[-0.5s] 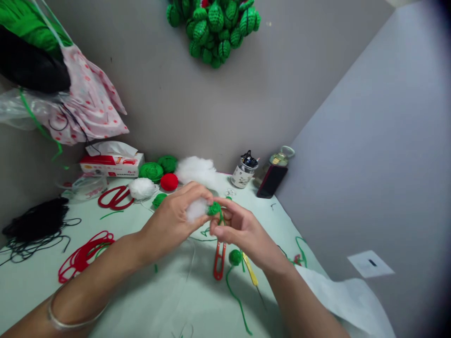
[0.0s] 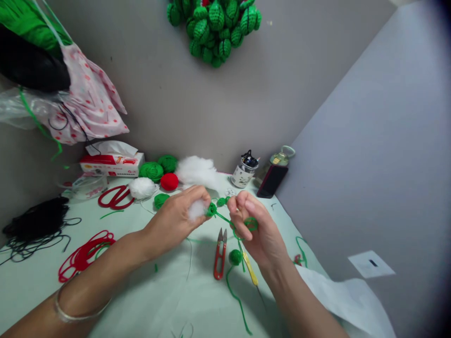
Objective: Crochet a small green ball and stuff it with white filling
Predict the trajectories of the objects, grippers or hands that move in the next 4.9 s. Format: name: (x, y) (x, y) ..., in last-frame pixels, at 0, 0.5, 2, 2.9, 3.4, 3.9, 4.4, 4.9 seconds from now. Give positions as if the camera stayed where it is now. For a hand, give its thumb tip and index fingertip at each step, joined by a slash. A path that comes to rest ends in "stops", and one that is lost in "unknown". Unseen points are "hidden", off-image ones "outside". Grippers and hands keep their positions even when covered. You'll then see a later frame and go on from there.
small green crocheted ball: (211, 209) (214, 204) (229, 206) (222, 204) (218, 208) (211, 209) (210, 206) hidden
tuft of white stuffing: (197, 209) (197, 205) (206, 203) (210, 213) (205, 211) (200, 209) (202, 210) (213, 220)
left hand: (211, 211)/(207, 210) (215, 208)/(203, 207) (212, 199)/(217, 191) (213, 213)/(214, 205) (207, 214)/(208, 209) (207, 210)/(201, 207) (206, 212)/(202, 208) (217, 203)/(219, 211)
right hand: (239, 200)/(238, 207) (218, 210)/(223, 224) (229, 202)/(238, 218) (224, 214)/(219, 221) (222, 214)/(215, 224) (209, 219)/(216, 229) (208, 208)/(220, 223) (224, 214)/(229, 219)

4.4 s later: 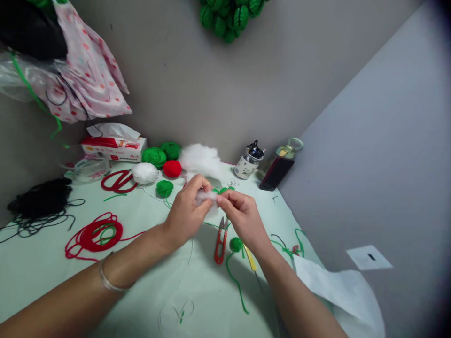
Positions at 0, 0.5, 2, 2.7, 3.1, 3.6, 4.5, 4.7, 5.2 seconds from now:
small green crocheted ball: (216, 192) hidden (225, 193) (221, 194) (223, 195) (226, 195) (226, 195) (218, 201) (218, 200)
tuft of white stuffing: (206, 197) (218, 207) (218, 217) (213, 216) (226, 207) (214, 210) (216, 217) (211, 213) (222, 217)
left hand: (210, 199)/(206, 195) (223, 190)/(224, 199) (225, 201)/(218, 195) (220, 198)/(217, 192) (235, 203)/(234, 192) (219, 202)/(215, 197) (228, 203)/(216, 198) (219, 203)/(211, 197) (229, 198)/(222, 200)
right hand: (213, 195)/(224, 211) (229, 202)/(233, 207) (226, 203)/(233, 212) (224, 205)/(230, 213) (234, 198)/(242, 209) (225, 209)/(230, 219) (232, 206)/(238, 214) (223, 211)/(227, 221) (232, 205)/(241, 216)

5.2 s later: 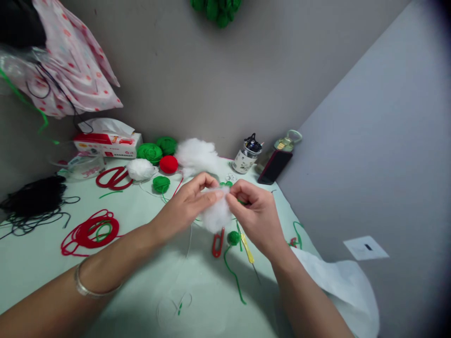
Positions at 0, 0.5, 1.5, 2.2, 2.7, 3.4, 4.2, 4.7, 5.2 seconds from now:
small green crocheted ball: (212, 194) (211, 193) (210, 193) (220, 188) (220, 189) (213, 191) hidden hidden (217, 199)
tuft of white stuffing: (216, 211) (205, 206) (206, 211) (217, 213) (215, 214) (201, 211) (218, 184) (207, 189) (213, 181)
left hand: (223, 191)/(217, 194) (208, 195)/(203, 191) (211, 198)/(202, 192) (221, 196)/(211, 193) (222, 195)/(211, 191) (218, 190)/(205, 190) (225, 189)/(227, 185) (220, 195)/(219, 190) (225, 191)/(224, 187)
right hand: (227, 198)/(236, 209) (215, 202)/(222, 212) (213, 207)/(222, 214) (221, 195)/(227, 205) (219, 198)/(229, 206) (216, 208)/(221, 210) (224, 192)/(228, 203) (213, 204)/(218, 207) (218, 190)/(223, 204)

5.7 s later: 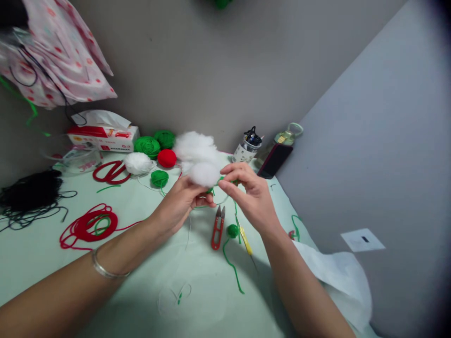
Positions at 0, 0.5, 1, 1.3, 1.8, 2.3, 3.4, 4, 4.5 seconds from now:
small green crocheted ball: (211, 190) (215, 187) (219, 184) (221, 183) (222, 182) (220, 181) (210, 186) (216, 184) (223, 182)
tuft of white stuffing: (204, 174) (212, 179) (211, 199) (212, 207) (212, 206) (217, 208) (207, 211) (212, 211) (214, 203)
left hand: (217, 184)/(213, 185) (218, 183)/(211, 180) (215, 174)/(213, 183) (222, 192)/(213, 187) (218, 178)/(213, 184) (220, 189)/(211, 185) (212, 189)/(201, 185) (221, 191)/(207, 188) (221, 182)/(209, 189)
right hand: (218, 183)/(223, 191) (214, 193)/(219, 200) (225, 191)/(235, 199) (226, 195)/(234, 204) (226, 192)/(238, 201) (225, 189)/(232, 201) (222, 203)/(219, 205) (223, 197)/(225, 203) (221, 193)/(231, 202)

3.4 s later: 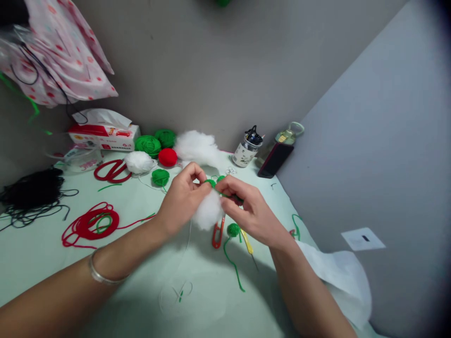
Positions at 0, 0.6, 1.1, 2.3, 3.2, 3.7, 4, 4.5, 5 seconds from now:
small green crocheted ball: (211, 184) (217, 183) (224, 180) (217, 183) (212, 179) (214, 177) (216, 180) (221, 179) (221, 182)
tuft of white stuffing: (208, 209) (213, 209) (215, 201) (212, 202) (207, 199) (213, 194) (211, 196) (218, 198) (218, 199)
left hand: (214, 187)/(203, 183) (222, 189)/(208, 186) (222, 180)/(210, 187) (217, 188)/(206, 187) (213, 182)/(203, 181) (219, 178)/(206, 181) (220, 179)/(208, 181) (221, 180)/(212, 185) (224, 186)/(212, 186)
right hand: (223, 202)/(220, 203) (225, 195)/(226, 201) (222, 191)/(232, 200) (221, 198)/(223, 206) (216, 193)/(217, 201) (237, 180)/(241, 175) (221, 188)/(225, 195) (224, 188)/(231, 192) (227, 189)/(230, 200)

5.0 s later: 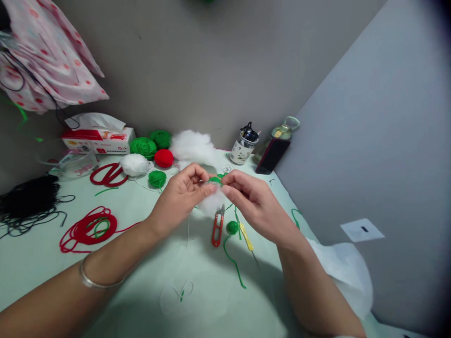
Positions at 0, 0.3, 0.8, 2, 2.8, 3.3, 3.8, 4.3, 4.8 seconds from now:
small green crocheted ball: (215, 180) (203, 181) (202, 177) (210, 177) (220, 175) (211, 176) (214, 177) (202, 180) (155, 266)
tuft of white stuffing: (213, 198) (199, 196) (201, 194) (212, 195) (212, 190) (207, 194) (209, 197) (198, 199) (134, 294)
left hand: (219, 185)/(207, 185) (206, 181)/(193, 179) (209, 180)/(194, 178) (216, 184)/(203, 178) (209, 172)/(213, 176) (214, 180)/(201, 179) (216, 181)/(207, 179) (205, 182)/(190, 177) (161, 267)/(143, 263)
right hand: (222, 188)/(225, 198) (206, 194)/(210, 205) (216, 184)/(215, 179) (220, 184)/(222, 196) (220, 181)/(232, 196) (213, 182)/(223, 199) (216, 190)/(225, 199) (204, 191)/(210, 206) (254, 247)/(244, 228)

